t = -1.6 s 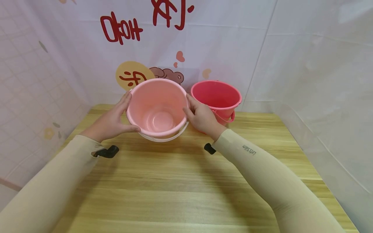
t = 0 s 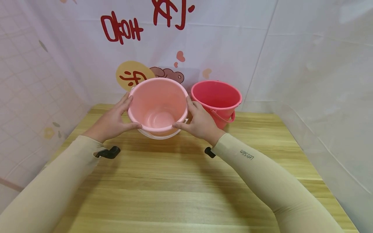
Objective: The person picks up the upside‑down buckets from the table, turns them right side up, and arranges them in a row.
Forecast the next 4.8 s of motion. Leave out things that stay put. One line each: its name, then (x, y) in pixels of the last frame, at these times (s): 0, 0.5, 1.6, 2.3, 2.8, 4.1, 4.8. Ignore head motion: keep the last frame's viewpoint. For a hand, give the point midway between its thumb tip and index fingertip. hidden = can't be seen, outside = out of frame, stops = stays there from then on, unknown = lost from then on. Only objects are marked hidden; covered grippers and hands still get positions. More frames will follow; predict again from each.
right hand: (178, 109) (178, 109) (179, 108) (179, 107) (178, 105) (178, 102) (178, 102)

